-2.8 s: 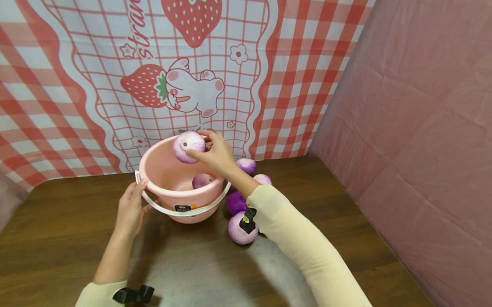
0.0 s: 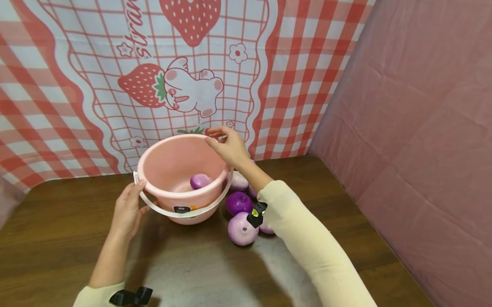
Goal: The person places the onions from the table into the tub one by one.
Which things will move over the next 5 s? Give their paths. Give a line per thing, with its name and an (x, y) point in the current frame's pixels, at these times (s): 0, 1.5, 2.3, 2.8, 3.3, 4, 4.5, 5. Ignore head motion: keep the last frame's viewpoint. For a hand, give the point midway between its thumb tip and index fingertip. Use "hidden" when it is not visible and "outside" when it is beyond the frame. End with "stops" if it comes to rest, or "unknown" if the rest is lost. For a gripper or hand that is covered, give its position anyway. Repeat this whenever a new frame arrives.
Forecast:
purple and white onion: (261, 185) (261, 185) (259, 186) (260, 187) (262, 186) (266, 177) (265, 169) (265, 164)
right hand: (213, 136) (263, 162) (270, 177) (270, 179) (274, 179) (279, 171) (279, 163) (280, 159)

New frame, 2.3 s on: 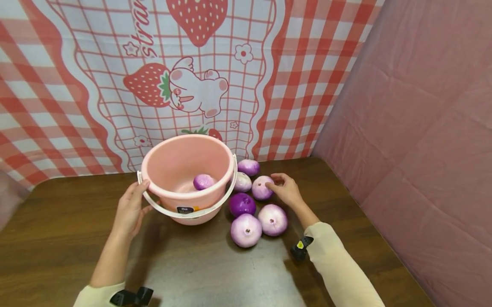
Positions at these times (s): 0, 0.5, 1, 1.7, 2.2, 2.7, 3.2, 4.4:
purple and white onion: (263, 188) (264, 188) (266, 187) (270, 178) (270, 171) (270, 166) (270, 162) (269, 152)
right hand: (273, 179) (274, 181) (278, 181) (283, 172) (283, 165) (284, 161) (284, 158) (284, 147)

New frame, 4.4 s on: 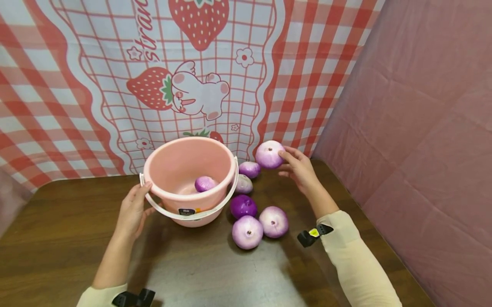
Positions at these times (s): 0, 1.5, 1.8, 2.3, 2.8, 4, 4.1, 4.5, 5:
purple and white onion: (270, 154) (260, 145) (257, 144) (255, 144) (251, 143) (238, 141) (237, 141) (231, 141) (226, 141)
right hand: (284, 150) (274, 140) (272, 139) (270, 139) (267, 138) (253, 135) (252, 135) (247, 134) (241, 134)

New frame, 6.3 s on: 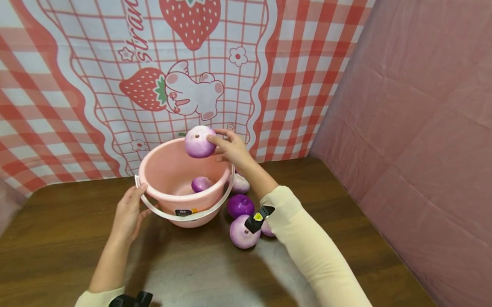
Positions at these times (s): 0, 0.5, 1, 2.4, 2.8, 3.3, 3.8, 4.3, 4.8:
purple and white onion: (201, 142) (188, 147) (182, 150) (178, 190) stops
right hand: (215, 134) (203, 138) (194, 141) (196, 143) (195, 142) (212, 130) (235, 130) (250, 143) (255, 152)

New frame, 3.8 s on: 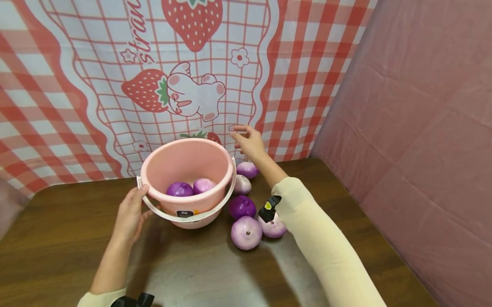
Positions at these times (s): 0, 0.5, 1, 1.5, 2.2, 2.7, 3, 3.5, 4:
purple onion with white top: (247, 171) (247, 171) (247, 171) (247, 171) (246, 169) (246, 169) (248, 169) (252, 167) (255, 162)
right hand: (237, 131) (251, 144) (257, 153) (259, 161) (250, 166) (251, 167) (254, 168) (258, 166) (263, 160)

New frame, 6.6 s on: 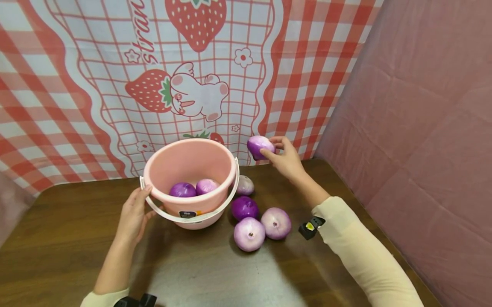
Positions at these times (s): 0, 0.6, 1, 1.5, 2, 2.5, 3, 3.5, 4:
purple onion with white top: (261, 148) (255, 143) (252, 141) (246, 141) (240, 140) (235, 139) (229, 139) (223, 140) (216, 141)
right hand: (269, 145) (265, 142) (262, 140) (256, 139) (250, 138) (245, 137) (239, 137) (234, 137) (227, 138)

